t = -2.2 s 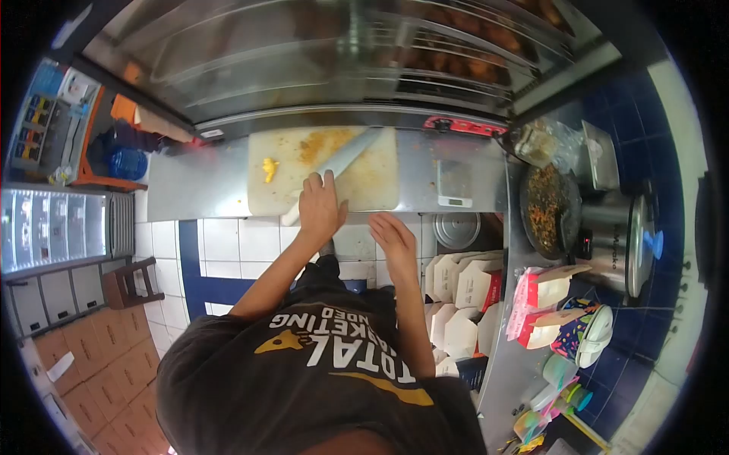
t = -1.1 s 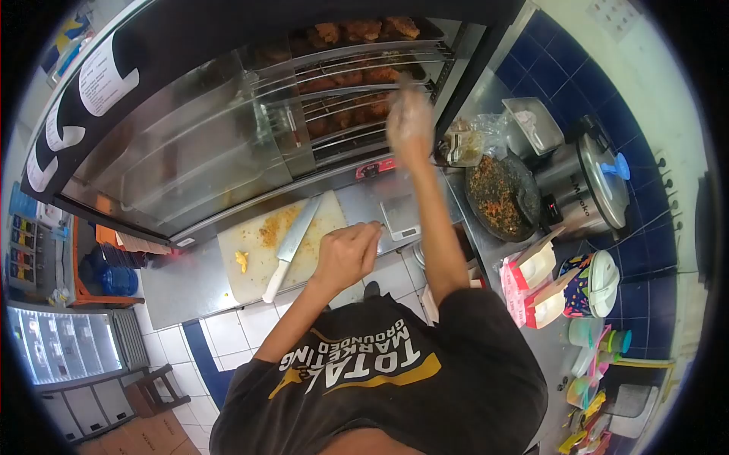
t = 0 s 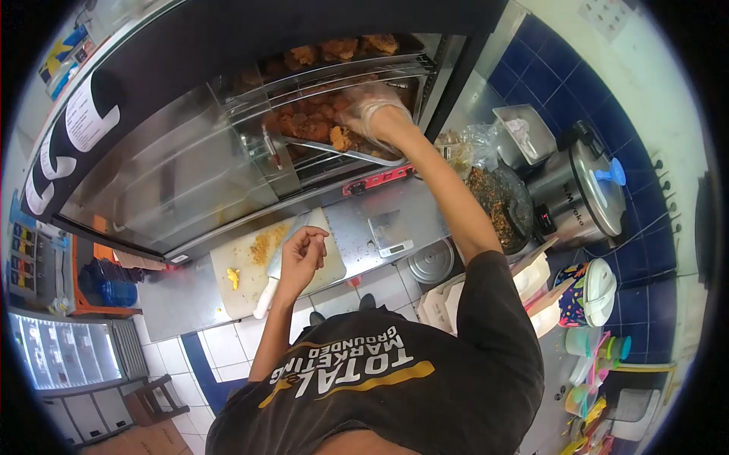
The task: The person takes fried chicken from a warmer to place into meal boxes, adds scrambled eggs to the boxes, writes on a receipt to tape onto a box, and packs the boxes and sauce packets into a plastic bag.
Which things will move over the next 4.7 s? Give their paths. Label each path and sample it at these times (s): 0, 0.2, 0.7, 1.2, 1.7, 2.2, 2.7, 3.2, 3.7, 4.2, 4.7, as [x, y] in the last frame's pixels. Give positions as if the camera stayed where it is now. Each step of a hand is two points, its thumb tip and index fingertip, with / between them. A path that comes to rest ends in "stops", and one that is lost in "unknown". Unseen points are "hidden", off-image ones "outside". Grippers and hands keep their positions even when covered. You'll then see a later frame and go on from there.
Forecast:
metal tray of fried chicken: [333, 121] [333, 121] [333, 121] [333, 121] [333, 121] [333, 121] [333, 121] [333, 121] [347, 111] [335, 102] [330, 106]
fried chicken drumstick: hidden hidden hidden hidden [368, 111] [533, 247] [536, 268] [533, 274] stops
fried chicken piece: hidden hidden hidden hidden hidden [563, 245] [543, 281] [564, 325] hidden hidden hidden
left hand: [320, 235]/[327, 237] [308, 241]/[315, 242] [298, 245]/[305, 248] [298, 246]/[305, 248] [307, 247]/[314, 250] [343, 250]/[346, 255] [386, 248]/[388, 253] [367, 170]/[369, 166] [357, 161]/[367, 163] [362, 131]/[371, 132] [394, 162]/[397, 161]
right hand: [342, 118]/[346, 95] [372, 102]/[378, 93] [372, 96]/[377, 84] [369, 124]/[375, 97] [374, 111]/[384, 98] [554, 245]/[553, 241] [554, 279]/[555, 272] [575, 328]/[573, 325] [554, 300]/[551, 296] [531, 270]/[535, 269] [528, 265]/[532, 263]

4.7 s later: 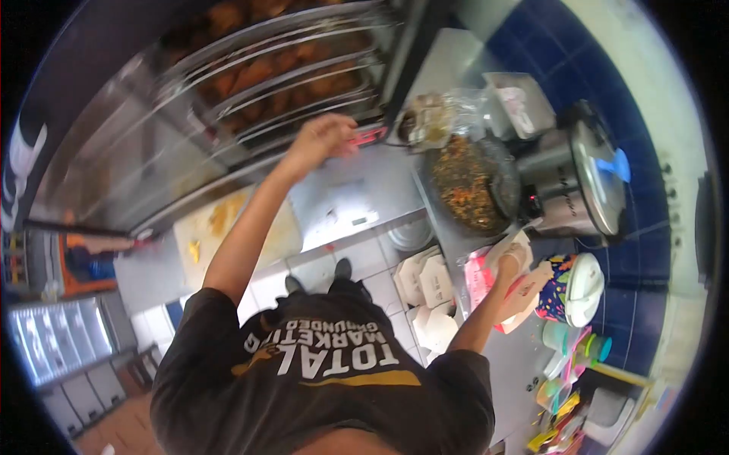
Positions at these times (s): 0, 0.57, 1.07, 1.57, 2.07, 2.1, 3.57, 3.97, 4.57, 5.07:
white-handled kitchen knife: [241, 226] [241, 226] [241, 226] [237, 231] [187, 271] [187, 271] hidden hidden hidden hidden
red and white meal box with rice: [508, 262] [508, 262] [508, 262] [508, 262] hidden hidden [511, 263] [505, 259] [516, 308] [509, 316]
red and white meal box with rice: [522, 301] [522, 301] [522, 301] [522, 301] [522, 301] [522, 301] [522, 301] [519, 308] [518, 343] [514, 343]
left hand: [343, 130]/[351, 128] [292, 252]/[294, 250] [242, 254]/[239, 249] [229, 281]/[218, 271] [81, 229]/[73, 226] [59, 235]/[52, 233] [488, 257]/[499, 251] [510, 239]/[509, 244] [524, 297]/[516, 292] [514, 294]/[511, 295]
right hand: [510, 249]/[514, 248] [325, 231]/[301, 248] [301, 222]/[279, 236] [263, 227]/[260, 223] [198, 127]/[204, 113] [203, 125]/[209, 111] [510, 337]/[510, 342] [512, 326]/[510, 326] [508, 361]/[505, 360] [507, 360]/[506, 358]

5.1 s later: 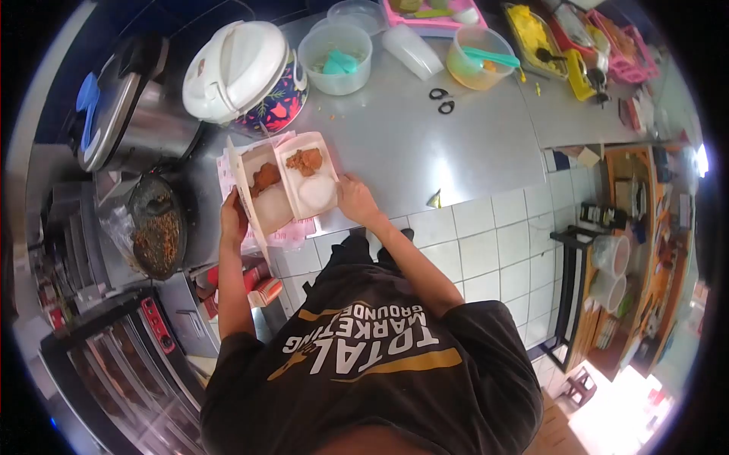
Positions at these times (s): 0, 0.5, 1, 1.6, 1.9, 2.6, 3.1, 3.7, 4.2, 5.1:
red and white meal box with rice: [265, 191] [371, 181] [511, 135] [517, 125] stops
red and white meal box with rice: [310, 175] [417, 168] [532, 127] [538, 126] stops
white paper receipt: hidden hidden hidden [614, 123] [601, 116] stops
black serving spoon: hidden hidden [550, 56] [550, 56] [550, 56] [550, 56] [550, 56] [544, 52] [535, 33] [544, 55]
left hand: [236, 190]/[246, 184] [334, 176]/[343, 169] [479, 118]/[472, 112] [613, 133]/[615, 134] [600, 123]/[602, 124] [606, 125]/[604, 124] [582, 125]/[579, 125] [564, 81]/[559, 77] [558, 69]/[546, 67] [560, 70]/[548, 63]
right hand: [338, 185]/[340, 182] [438, 180]/[436, 177] [552, 143]/[548, 141] [626, 123]/[617, 119] [614, 108]/[614, 105] [612, 104]/[615, 102] [601, 107]/[601, 107] [555, 55]/[551, 50] [546, 37]/[541, 30] [554, 60]/[551, 53]

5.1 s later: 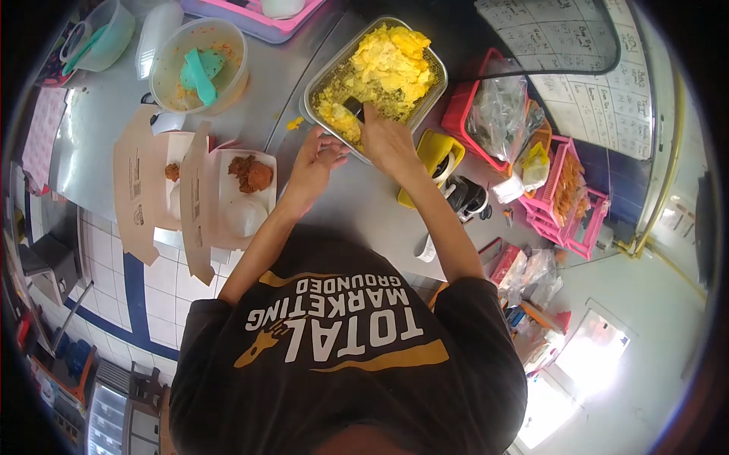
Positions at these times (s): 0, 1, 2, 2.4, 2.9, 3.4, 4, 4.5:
black serving spoon: [355, 109] [381, 114] [393, 41] [358, 76] [390, 90] [339, 100] [349, 104] [332, 97]
left hand: [335, 145]/[334, 124] [330, 167]/[328, 141] [330, 141]/[327, 132] [331, 130]/[330, 124] [330, 130]/[329, 124] stops
right hand: [363, 126]/[373, 115] [370, 101]/[363, 116] [394, 62]/[405, 43] [365, 92]/[372, 79] [374, 111]/[381, 110] [324, 114]/[350, 105] [338, 103]/[353, 119] [345, 106]/[351, 91]

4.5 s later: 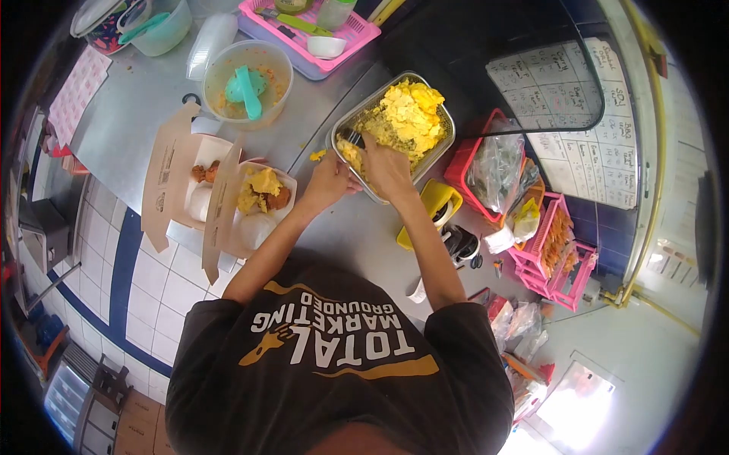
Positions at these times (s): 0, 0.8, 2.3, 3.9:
black serving spoon: [354, 138] [373, 149] [203, 142] [385, 153]
left hand: [345, 163]/[348, 158] [349, 163]/[350, 160] [189, 230]/[198, 227] unknown
right hand: [366, 147]/[373, 135] [366, 149]/[375, 153] [220, 150]/[180, 136] unknown

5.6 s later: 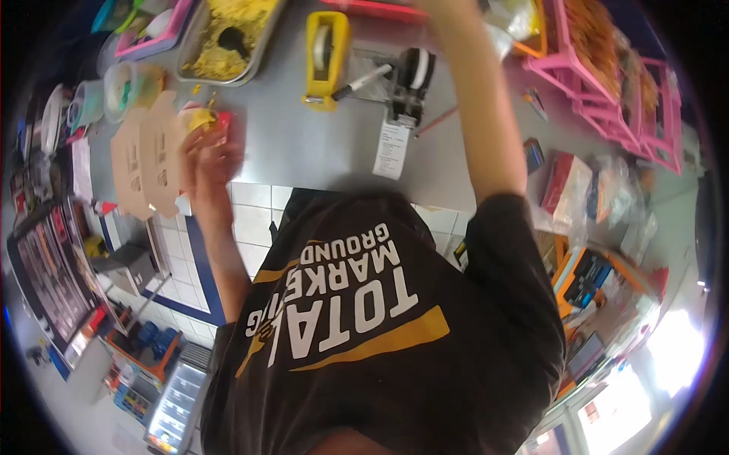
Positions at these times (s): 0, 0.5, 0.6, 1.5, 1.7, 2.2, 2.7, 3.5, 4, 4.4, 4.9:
red and white meal box with rice: [139, 159] [139, 159] [139, 159] [161, 163] [183, 143] [112, 174] [85, 178] stops
small clear sauce packet: hidden [223, 203] [191, 213] hidden hidden [213, 76] stops
small clear sauce packet: hidden [228, 175] [216, 161] [152, 215] hidden hidden hidden hidden hidden hidden hidden
left hand: [207, 149]/[205, 127] [222, 201]/[225, 197] [190, 215]/[194, 212] [157, 199]/[162, 205] [171, 180]/[179, 180] [100, 198]/[103, 196] [93, 258]/[94, 256] [63, 281]/[64, 281] [65, 266]/[63, 266] [71, 258]/[69, 258] [74, 247]/[72, 245]
right hand: outside [220, 187]/[222, 178] [210, 172]/[212, 162] [150, 203]/[148, 198] [128, 224]/[125, 221] [119, 221]/[118, 210] [85, 245]/[86, 241] [67, 269]/[71, 270] [55, 247]/[61, 244] [56, 227]/[56, 221] [79, 187]/[83, 182]

